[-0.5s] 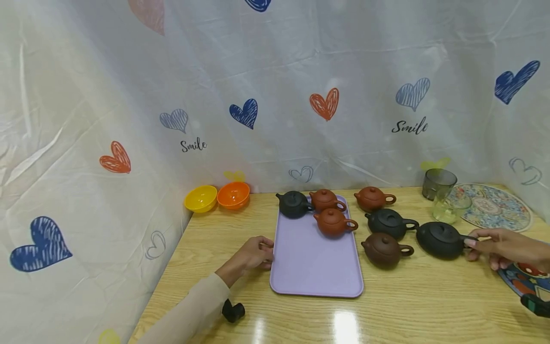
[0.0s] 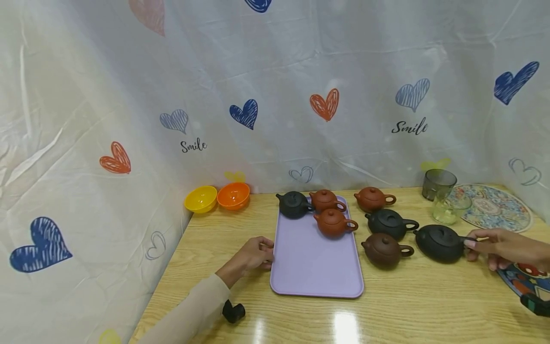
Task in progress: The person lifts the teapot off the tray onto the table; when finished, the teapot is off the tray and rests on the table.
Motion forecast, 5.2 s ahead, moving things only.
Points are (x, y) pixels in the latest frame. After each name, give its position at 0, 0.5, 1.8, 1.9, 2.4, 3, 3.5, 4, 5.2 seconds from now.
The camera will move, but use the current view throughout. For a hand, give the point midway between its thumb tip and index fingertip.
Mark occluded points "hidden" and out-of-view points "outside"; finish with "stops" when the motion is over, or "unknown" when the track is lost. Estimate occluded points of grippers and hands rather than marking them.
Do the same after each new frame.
right hand: (464, 247) (476, 235) (347, 219) (344, 220) (340, 227) (340, 238) (337, 247) (337, 245) (352, 244)

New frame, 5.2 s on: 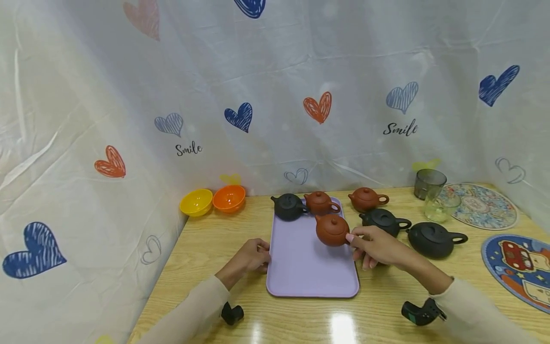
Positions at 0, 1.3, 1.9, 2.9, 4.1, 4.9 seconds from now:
round red clay teapot: (333, 230) (387, 285) (388, 293) stops
right hand: (347, 244) (417, 298) (417, 302) (421, 281) (329, 190) (326, 201)

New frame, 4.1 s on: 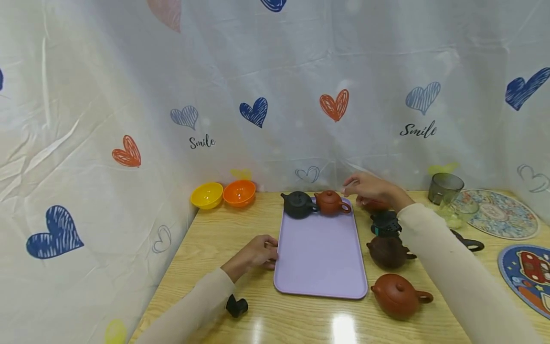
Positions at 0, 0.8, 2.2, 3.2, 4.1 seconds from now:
right hand: (341, 190) (337, 201) (334, 206) (340, 215) (348, 205)

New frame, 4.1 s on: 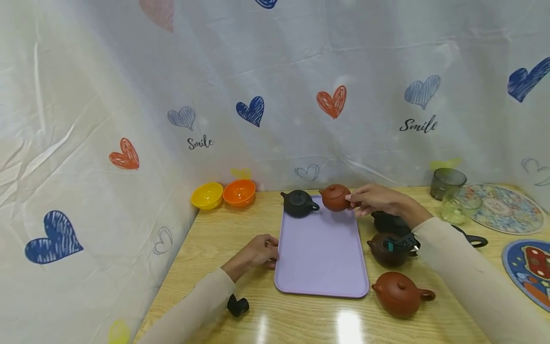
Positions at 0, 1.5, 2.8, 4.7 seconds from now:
squat red clay teapot: (335, 198) (417, 243) hidden (453, 276)
right hand: (347, 203) (447, 256) unknown

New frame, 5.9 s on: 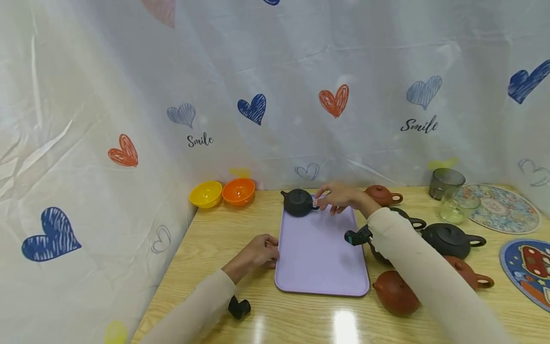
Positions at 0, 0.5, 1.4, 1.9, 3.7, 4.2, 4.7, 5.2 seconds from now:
black clay teapot: (298, 203) (297, 202) (298, 202) (299, 203) hidden (481, 305) (480, 316) (476, 318)

